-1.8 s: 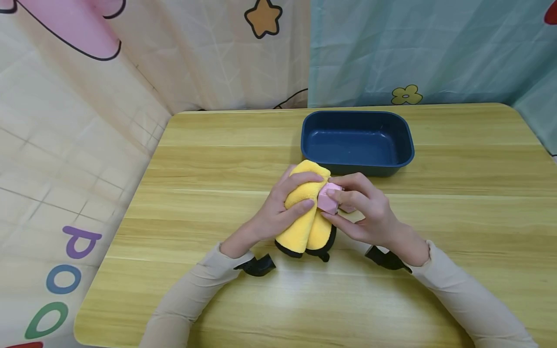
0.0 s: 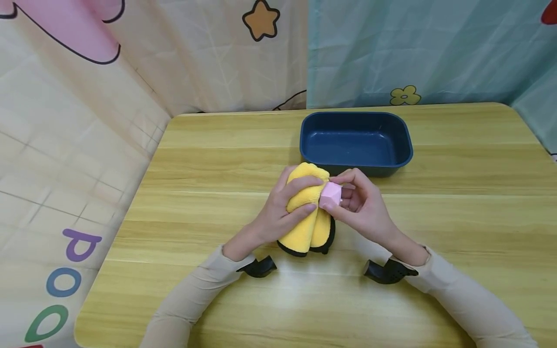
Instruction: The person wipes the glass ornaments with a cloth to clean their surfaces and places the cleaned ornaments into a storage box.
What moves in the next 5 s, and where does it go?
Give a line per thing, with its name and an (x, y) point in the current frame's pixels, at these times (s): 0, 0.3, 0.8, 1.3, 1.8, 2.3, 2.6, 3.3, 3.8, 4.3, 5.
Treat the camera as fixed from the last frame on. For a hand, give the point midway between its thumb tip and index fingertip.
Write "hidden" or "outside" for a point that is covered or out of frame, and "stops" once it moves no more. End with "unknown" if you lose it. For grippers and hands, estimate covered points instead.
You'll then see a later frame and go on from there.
glass globe ornament with pink base: (330, 196) (328, 198) (325, 202) (325, 203) (326, 202) (328, 201) (328, 201) (329, 198) (329, 196) (326, 202) (324, 205)
right hand: (327, 196) (325, 199) (324, 207) (323, 213) (322, 212) (325, 206) (326, 204) (326, 199) (325, 197) (324, 203) (322, 210)

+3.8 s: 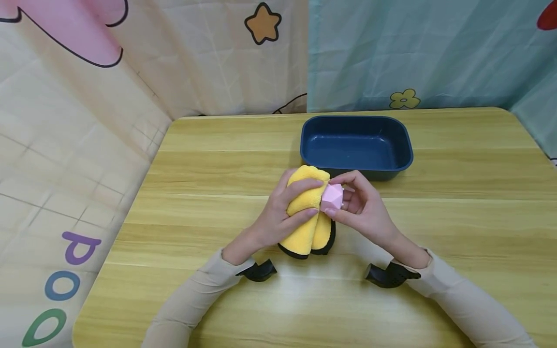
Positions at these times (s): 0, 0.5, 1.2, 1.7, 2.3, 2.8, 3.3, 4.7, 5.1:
left hand: (318, 198) (317, 198) (316, 195) (314, 192) (317, 197) (318, 203) (320, 208) (317, 199) (304, 185)
right hand: (327, 199) (326, 205) (324, 212) (321, 210) (325, 213) (327, 210) (329, 206) (326, 205) (330, 197)

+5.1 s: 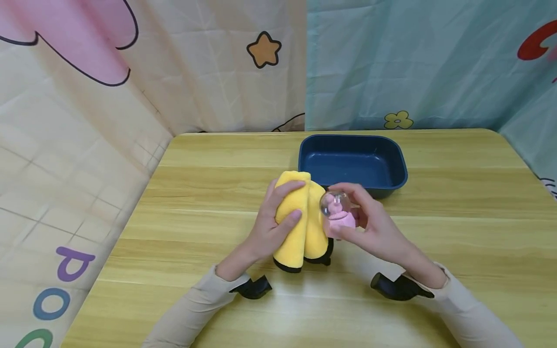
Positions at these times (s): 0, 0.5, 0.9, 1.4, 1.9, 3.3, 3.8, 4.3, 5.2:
glass globe ornament with pink base: (338, 213) (336, 207) (330, 213) (323, 216) (324, 220) stops
left hand: (303, 198) (309, 209) (316, 215) (308, 208) (308, 207) (311, 216) (313, 220) (314, 220) (313, 213)
right hand: (328, 210) (337, 204) (328, 212) (320, 215) (322, 224) (323, 230) (322, 223) (323, 222) (320, 225)

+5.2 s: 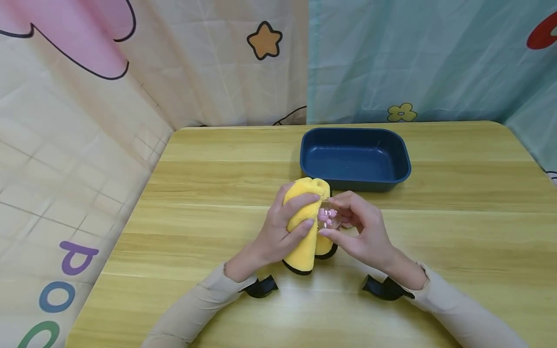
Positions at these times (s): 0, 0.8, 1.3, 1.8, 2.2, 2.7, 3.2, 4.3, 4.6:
left hand: (314, 209) (311, 203) (311, 201) (317, 208) (319, 213) (322, 218) (320, 219) (313, 214) (313, 212)

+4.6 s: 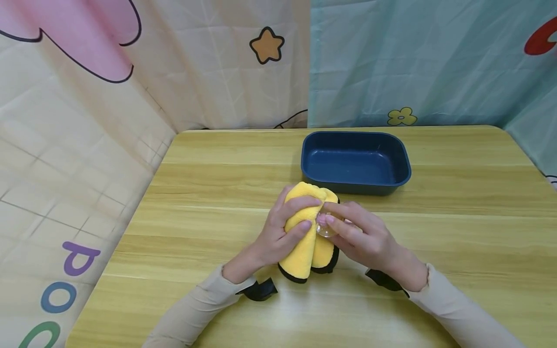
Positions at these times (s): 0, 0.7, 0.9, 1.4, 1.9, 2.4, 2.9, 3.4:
yellow cloth with black trim: (307, 232) (309, 231) (310, 229) (307, 226) (301, 223) stops
glass globe ornament with pink base: (326, 223) (330, 223) (332, 223) (331, 217) (330, 210) (370, 168) stops
left hand: (315, 213) (317, 220) (318, 223) (319, 214) (307, 205) (302, 201) (303, 202) (306, 205)
right hand: (322, 230) (326, 229) (328, 226) (328, 215) (333, 206) (372, 163) (371, 157) (370, 159)

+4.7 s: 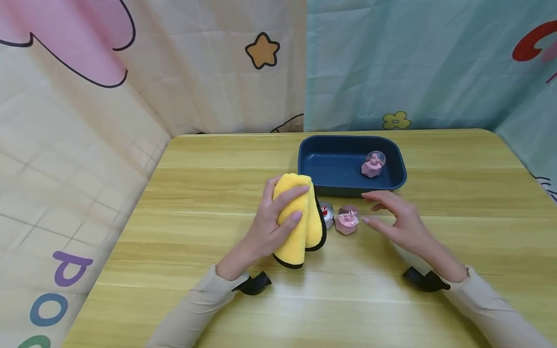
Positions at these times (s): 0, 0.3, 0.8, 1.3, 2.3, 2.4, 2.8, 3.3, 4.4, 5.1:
yellow cloth with black trim: (297, 218) (290, 215) (290, 214) (291, 216) (305, 230) (306, 231) (307, 237) stops
glass globe ornament with pink base: (346, 219) (346, 219) (347, 221) (354, 220) (333, 218) (332, 220) (330, 228) (331, 234) (333, 235) (333, 229)
left hand: (303, 201) (297, 197) (295, 196) (297, 198) (311, 209) (312, 210) (318, 216) (321, 223) (323, 227) (323, 227)
right hand: (363, 209) (351, 217) (343, 223) (348, 225) (334, 221) (331, 222) (328, 231) (324, 245) (327, 238) (327, 231)

